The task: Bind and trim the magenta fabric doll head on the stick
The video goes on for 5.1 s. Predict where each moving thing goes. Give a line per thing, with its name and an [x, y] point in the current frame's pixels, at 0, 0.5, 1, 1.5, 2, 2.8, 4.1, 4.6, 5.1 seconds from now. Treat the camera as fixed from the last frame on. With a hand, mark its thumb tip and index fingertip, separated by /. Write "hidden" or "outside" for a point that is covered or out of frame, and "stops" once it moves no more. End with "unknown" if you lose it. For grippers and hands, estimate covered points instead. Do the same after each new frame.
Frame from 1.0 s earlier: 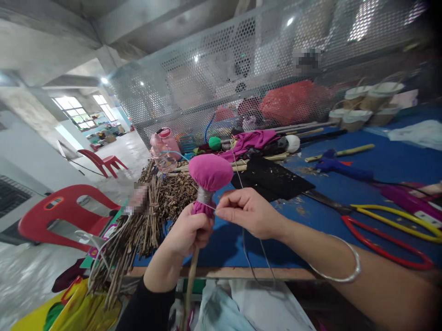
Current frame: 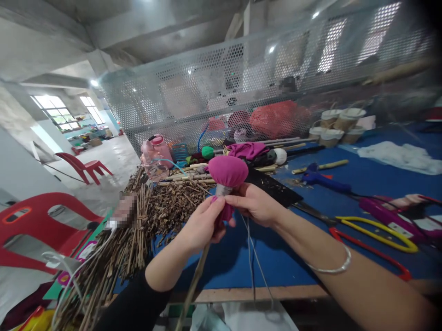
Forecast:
magenta fabric doll head on a stick: [226, 184] [212, 186] [211, 187] [222, 199] [218, 189] [213, 197] [208, 205] [222, 243] [201, 250]
left hand: [225, 198]/[225, 207] [210, 199]/[212, 212] [208, 201]/[211, 213] [210, 209]/[219, 230] [221, 214]/[214, 207] [206, 211]/[206, 239] [196, 213]/[207, 235] [197, 245]/[206, 234] [191, 278]/[200, 290]
right hand: [223, 198]/[223, 199] [222, 200]/[225, 205] [221, 198]/[225, 204] [222, 214]/[218, 210] [214, 204]/[216, 205] [216, 217]/[223, 213] [210, 223]/[214, 219] [209, 264]/[218, 255] [217, 299]/[232, 301]

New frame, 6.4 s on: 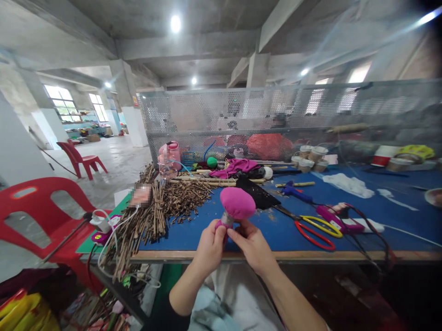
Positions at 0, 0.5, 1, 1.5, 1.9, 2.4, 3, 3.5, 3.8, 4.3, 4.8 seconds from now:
magenta fabric doll head on a stick: [232, 212] [224, 210] [235, 215] [236, 225] [243, 219] [236, 218] [228, 214] [235, 220] [237, 215] [225, 207] [234, 218]
left hand: [222, 223]/[223, 235] [209, 216]/[212, 240] [219, 222]/[230, 242] [226, 231]/[228, 267] [226, 226]/[233, 234] [225, 227]/[225, 242] [226, 228]/[221, 239] [222, 223]/[223, 254] [225, 223]/[231, 231] [215, 215]/[213, 234] [232, 234]/[225, 254]
right hand: [227, 230]/[227, 226] [226, 234]/[234, 236] [233, 233]/[230, 229] [246, 238]/[233, 238] [233, 232]/[230, 234] [239, 236]/[240, 233] [237, 235]/[237, 231] [235, 241]/[225, 229] [228, 229]/[229, 231] [240, 234]/[244, 247] [235, 238]/[229, 234]

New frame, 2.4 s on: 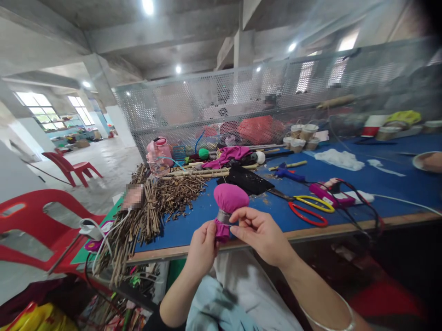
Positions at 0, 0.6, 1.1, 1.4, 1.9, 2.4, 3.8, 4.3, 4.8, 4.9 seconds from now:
magenta fabric doll head on a stick: [227, 209] [219, 206] [226, 211] [227, 206] [215, 199] [225, 210] [226, 210] [216, 208] [220, 211] [221, 211]
left hand: [216, 219]/[218, 234] [216, 221]/[214, 231] [212, 216]/[217, 246] [216, 216]/[224, 222] [204, 209]/[206, 228] [224, 225]/[218, 247] [214, 223]/[216, 221] [211, 223]/[209, 228] [212, 225]/[212, 237] [216, 226]/[217, 239]
right hand: [229, 228]/[230, 224] [227, 227]/[228, 223] [224, 234]/[215, 222] [218, 222]/[220, 223] [229, 225]/[236, 237] [226, 230]/[221, 226] [219, 223]/[218, 224] [223, 228]/[227, 234] [223, 225]/[226, 224] [223, 225]/[222, 222]

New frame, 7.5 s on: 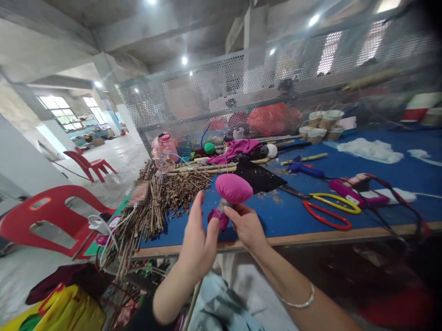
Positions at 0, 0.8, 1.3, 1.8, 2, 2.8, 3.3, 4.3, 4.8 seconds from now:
magenta fabric doll head on a stick: [229, 199] [220, 177] [220, 167] [216, 174] [217, 173] [217, 175] [216, 178] [226, 172] [223, 170]
left hand: [210, 220]/[202, 198] [217, 186]/[216, 196] [214, 176]/[221, 194] [215, 183]/[216, 194] [213, 182]/[216, 197] [212, 183]/[217, 197] [210, 186]/[218, 201] [214, 171]/[215, 173] [222, 176]/[222, 183]
right hand: [224, 206]/[224, 209] [226, 189]/[230, 197] [222, 178]/[222, 181] [225, 184]/[227, 190] [226, 184]/[227, 190] [223, 188]/[222, 192] [223, 190]/[223, 194] [226, 180]/[233, 184] [222, 177]/[228, 183]

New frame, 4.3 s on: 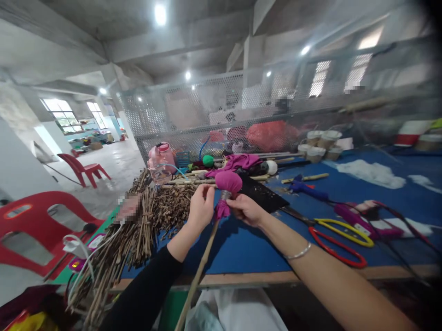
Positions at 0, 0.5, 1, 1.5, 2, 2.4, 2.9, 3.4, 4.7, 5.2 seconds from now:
magenta fabric doll head on a stick: [226, 190] [223, 187] [227, 183] [228, 183] [216, 183] [223, 183] [220, 185] [183, 166] [183, 169] [182, 169]
loose magenta cloth: [238, 164] [238, 164] [238, 164] [238, 164] [238, 164] [238, 164] [238, 164] [238, 164] [238, 164] [224, 171]
left hand: [213, 188]/[214, 191] [222, 194]/[221, 202] [219, 191]/[217, 207] [213, 190]/[221, 203] [213, 189]/[217, 202] [218, 196]/[222, 208] [219, 192]/[218, 202] [180, 179]/[183, 187] [181, 180]/[191, 180] [181, 180]/[192, 180]
right hand: [226, 201]/[233, 204] [221, 196]/[227, 202] [228, 195]/[232, 200] [225, 191]/[226, 197] [221, 193]/[225, 199] [224, 195]/[221, 197] [220, 195]/[223, 200] [221, 203]/[223, 207] [223, 166]/[224, 163] [208, 157]/[216, 161]

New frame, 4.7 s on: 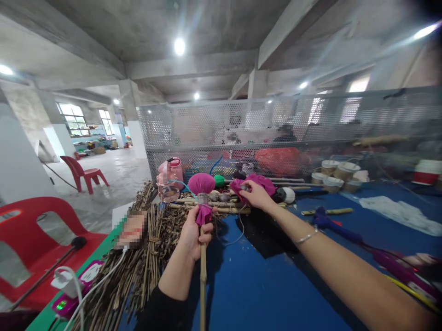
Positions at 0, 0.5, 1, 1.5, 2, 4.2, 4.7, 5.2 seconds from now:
magenta fabric doll head on a stick: [202, 193] [200, 194] [210, 199] [198, 195] [205, 199] [209, 204] [222, 210] [244, 205]
ball of gray thread: [245, 187] [243, 194] [241, 207] [359, 308] hidden [245, 187] hidden hidden
loose magenta cloth: [256, 184] [243, 199] [254, 191] [244, 200] stops
left hand: [199, 206]/[210, 207] [197, 206]/[212, 207] [204, 210]/[210, 221] [194, 205]/[196, 218] [202, 209]/[209, 216] [206, 212]/[212, 221] [217, 218]/[227, 229] [239, 216]/[246, 231]
right hand: [239, 191]/[240, 188] [228, 182]/[235, 186] [239, 209]/[238, 203] [352, 307]/[312, 279] unknown

